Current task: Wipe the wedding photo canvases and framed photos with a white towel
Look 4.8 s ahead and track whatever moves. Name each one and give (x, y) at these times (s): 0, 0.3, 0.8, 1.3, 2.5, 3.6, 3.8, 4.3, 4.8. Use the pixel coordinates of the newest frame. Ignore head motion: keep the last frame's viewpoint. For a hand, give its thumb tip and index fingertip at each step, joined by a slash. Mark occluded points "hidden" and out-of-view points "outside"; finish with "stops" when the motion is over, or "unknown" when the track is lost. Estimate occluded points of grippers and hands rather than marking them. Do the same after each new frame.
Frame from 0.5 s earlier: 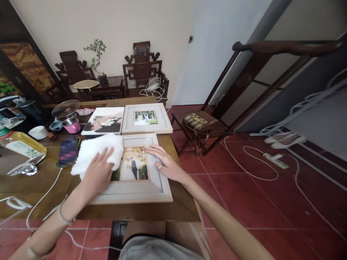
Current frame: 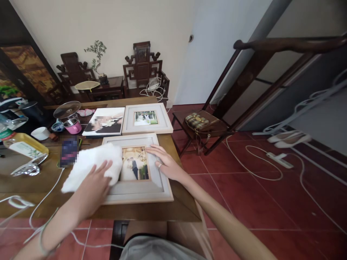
white towel: (93, 167) (95, 196) (107, 144) (107, 197) (121, 178) (121, 166) (129, 153) (125, 189) (114, 118)
left hand: (107, 183)/(107, 188) (107, 218)/(110, 224) (118, 157)/(118, 160) (122, 226)/(123, 228) (137, 200)/(139, 198) (139, 182)/(139, 178) (142, 169)/(145, 166) (141, 219)/(143, 213) (116, 137)/(123, 139)
right hand: (153, 161)/(144, 151) (154, 161)/(144, 151) (154, 162)/(144, 151) (153, 161)/(144, 151) (153, 161)/(144, 151) (154, 161)/(146, 148) (155, 157)/(149, 143) (151, 159)/(144, 152) (153, 160)/(144, 154)

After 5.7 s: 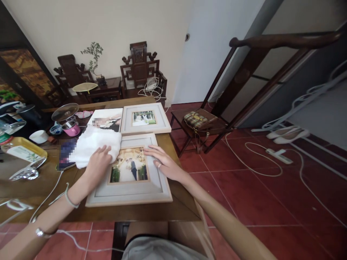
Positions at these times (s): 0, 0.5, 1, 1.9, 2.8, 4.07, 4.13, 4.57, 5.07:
white towel: (96, 146) (90, 194) (100, 143) (108, 155) (118, 176) (120, 147) (121, 147) (132, 164) (123, 159)
left hand: (103, 158)/(109, 162) (94, 217)/(107, 219) (118, 153)/(114, 154) (124, 169)/(122, 174) (134, 194)/(136, 196) (135, 159)/(139, 155) (136, 157)/(140, 153) (146, 188)/(150, 185) (117, 154)/(124, 153)
right hand: (152, 161)/(142, 154) (151, 161)/(142, 153) (152, 161)/(143, 153) (151, 161)/(142, 153) (151, 161)/(142, 153) (151, 161)/(143, 153) (151, 161)/(143, 152) (152, 157)/(144, 146) (152, 162)/(142, 157)

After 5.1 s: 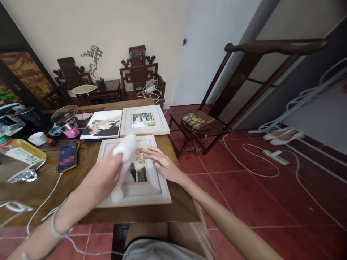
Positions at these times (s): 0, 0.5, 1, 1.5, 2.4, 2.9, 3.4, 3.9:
white towel: (124, 160) (137, 140) (96, 149) (93, 193) (93, 182) (104, 163) (105, 157) (113, 176)
left hand: (118, 155)/(125, 155) (136, 157)/(145, 156) (102, 164)/(108, 168) (95, 216)/(105, 221) (93, 203)/(104, 205) (107, 182)/(115, 184) (106, 178)/(114, 179) (119, 199)/(126, 197)

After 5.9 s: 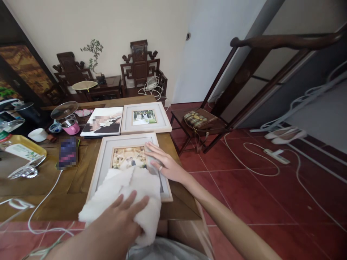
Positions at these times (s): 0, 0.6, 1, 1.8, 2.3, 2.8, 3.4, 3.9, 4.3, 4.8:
white towel: (125, 199) (137, 140) (111, 142) (92, 185) (99, 147) (105, 186) (102, 150) (113, 178) (114, 148) (132, 178)
left hand: (125, 237)/(140, 234) (138, 156)/(149, 152) (115, 156)/(122, 159) (99, 208)/(110, 208) (113, 160)/(115, 161) (121, 206)/(120, 214) (116, 163)/(119, 163) (131, 193)/(133, 191) (129, 161)/(132, 159) (150, 202)/(153, 195)
right hand: (150, 162)/(142, 153) (151, 162)/(142, 159) (153, 161)/(142, 158) (153, 158)/(143, 154) (154, 159)/(143, 154) (154, 159)/(143, 155) (155, 159)/(144, 154) (155, 159)/(143, 154) (154, 158)/(144, 154) (154, 156)/(144, 150)

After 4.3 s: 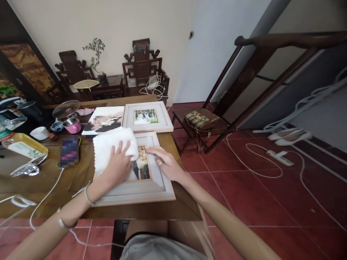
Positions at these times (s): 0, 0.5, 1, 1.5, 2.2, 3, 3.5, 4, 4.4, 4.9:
white towel: (115, 147) (133, 178) (120, 184) (99, 164) (111, 142) (95, 172) (101, 151) (107, 174) (108, 147) (120, 177)
left hand: (130, 161)/(133, 158) (150, 202)/(153, 196) (138, 210)/(140, 202) (109, 174)/(115, 174) (115, 157)/(122, 158) (100, 190)/(112, 188) (109, 168)/(116, 167) (117, 191)/(124, 191) (116, 161)/(122, 159) (130, 202)/(137, 198)

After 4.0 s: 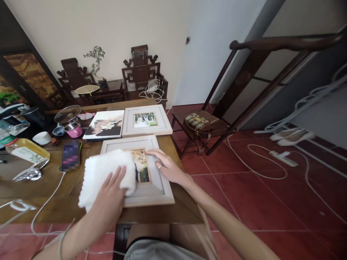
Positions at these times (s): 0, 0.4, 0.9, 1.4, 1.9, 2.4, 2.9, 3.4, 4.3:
white towel: (108, 177) (109, 150) (121, 180) (123, 158) (127, 167) (136, 181) (129, 151) (133, 142) (100, 188)
left hand: (118, 194)/(124, 194) (117, 164)/(123, 162) (131, 205)/(138, 201) (134, 178)/(140, 173) (138, 186)/(145, 177) (154, 210)/(156, 198) (122, 151)/(130, 151) (135, 156)/(142, 157) (105, 206)/(113, 213)

